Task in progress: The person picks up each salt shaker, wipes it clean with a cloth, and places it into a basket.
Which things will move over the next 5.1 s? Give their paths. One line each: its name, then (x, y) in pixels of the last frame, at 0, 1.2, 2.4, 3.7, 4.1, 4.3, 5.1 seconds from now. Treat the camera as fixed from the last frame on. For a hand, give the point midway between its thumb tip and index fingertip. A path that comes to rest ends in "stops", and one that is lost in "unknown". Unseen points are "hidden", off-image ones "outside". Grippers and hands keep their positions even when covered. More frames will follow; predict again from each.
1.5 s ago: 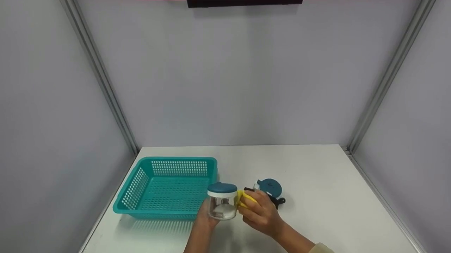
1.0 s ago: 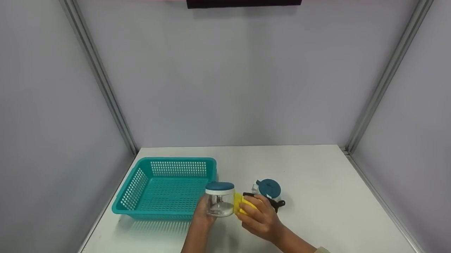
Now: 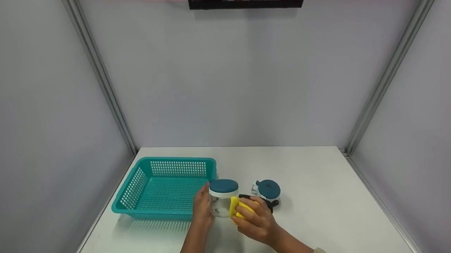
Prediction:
clear salt shaker with blue lid: (223, 197) (231, 192) (234, 188) (227, 209) (227, 208) (227, 209) (230, 206)
yellow cloth with dark trim: (240, 207) (241, 204) (227, 201) (231, 199) (232, 197) (233, 196) (237, 191)
left hand: (210, 183) (219, 191) (219, 193) (219, 195) stops
right hand: (233, 218) (234, 215) (220, 211) (220, 194) (221, 190) (221, 189) (227, 181)

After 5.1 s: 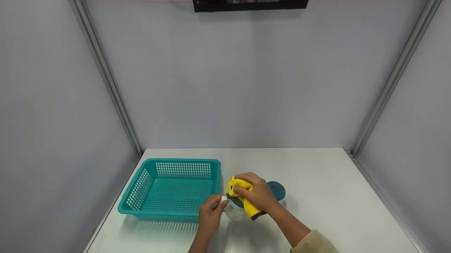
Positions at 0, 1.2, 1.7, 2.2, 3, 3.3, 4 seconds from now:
clear salt shaker with blue lid: (235, 207) (239, 202) (238, 200) (239, 200) (234, 203) (233, 208) (241, 193)
yellow cloth with dark trim: (242, 193) (254, 191) (255, 190) (255, 190) (243, 194) (239, 197) (234, 203)
right hand: (232, 183) (249, 177) (255, 175) (257, 178) (242, 190) (237, 195) (229, 208)

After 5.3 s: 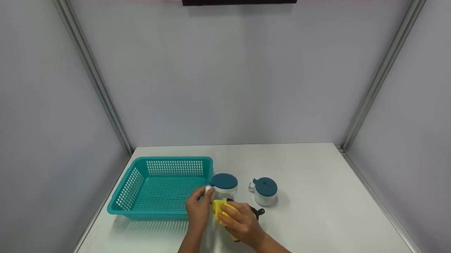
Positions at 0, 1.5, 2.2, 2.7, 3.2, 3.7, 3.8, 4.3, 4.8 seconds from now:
clear salt shaker with blue lid: (224, 188) (189, 182) (169, 182) (157, 185) (151, 187) stops
yellow cloth with dark trim: (225, 212) (237, 219) (240, 223) (240, 222) (240, 223) (240, 221) (239, 222) (240, 222) (244, 224)
left hand: (210, 187) (176, 185) (156, 184) (143, 184) (136, 184) (139, 187) (140, 187) (142, 201) (140, 199)
right hand: (219, 218) (232, 217) (233, 217) (234, 217) (233, 217) (234, 217) (234, 217) (234, 219) (239, 220)

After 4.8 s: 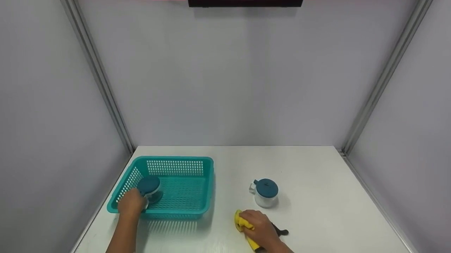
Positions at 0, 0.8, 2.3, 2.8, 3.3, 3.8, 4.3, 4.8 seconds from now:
white salt shaker with blue lid: (266, 193) (266, 193) (266, 193) (267, 194) (263, 194) (256, 195) (250, 198) (251, 195)
yellow cloth with dark trim: (244, 225) (255, 230) (277, 224) stops
left hand: (140, 198) (209, 178) (259, 185) (262, 190) (253, 193) (248, 196) (241, 197) (240, 195)
right hand: (239, 221) (250, 224) (273, 220) stops

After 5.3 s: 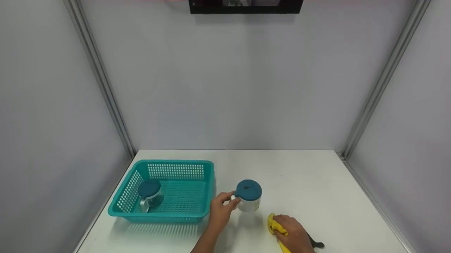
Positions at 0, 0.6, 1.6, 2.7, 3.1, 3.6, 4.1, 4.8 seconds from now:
white salt shaker with blue lid: (248, 195) (244, 196) (245, 197) (245, 191) (242, 188) stops
yellow cloth with dark trim: (278, 228) (276, 220) (265, 204) (258, 206) (251, 207) (248, 209) (242, 214) (245, 212)
right hand: (271, 224) (272, 209) (268, 190) (258, 197) (250, 201) (244, 207) (234, 215) (238, 217)

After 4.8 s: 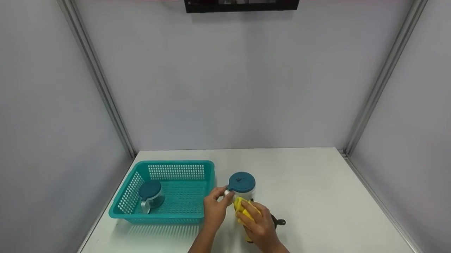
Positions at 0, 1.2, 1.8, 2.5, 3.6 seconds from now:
yellow cloth with dark trim: (245, 212) (247, 210) (244, 205) (237, 197) (254, 188)
right hand: (238, 217) (243, 207) (238, 202) (228, 194) (245, 174)

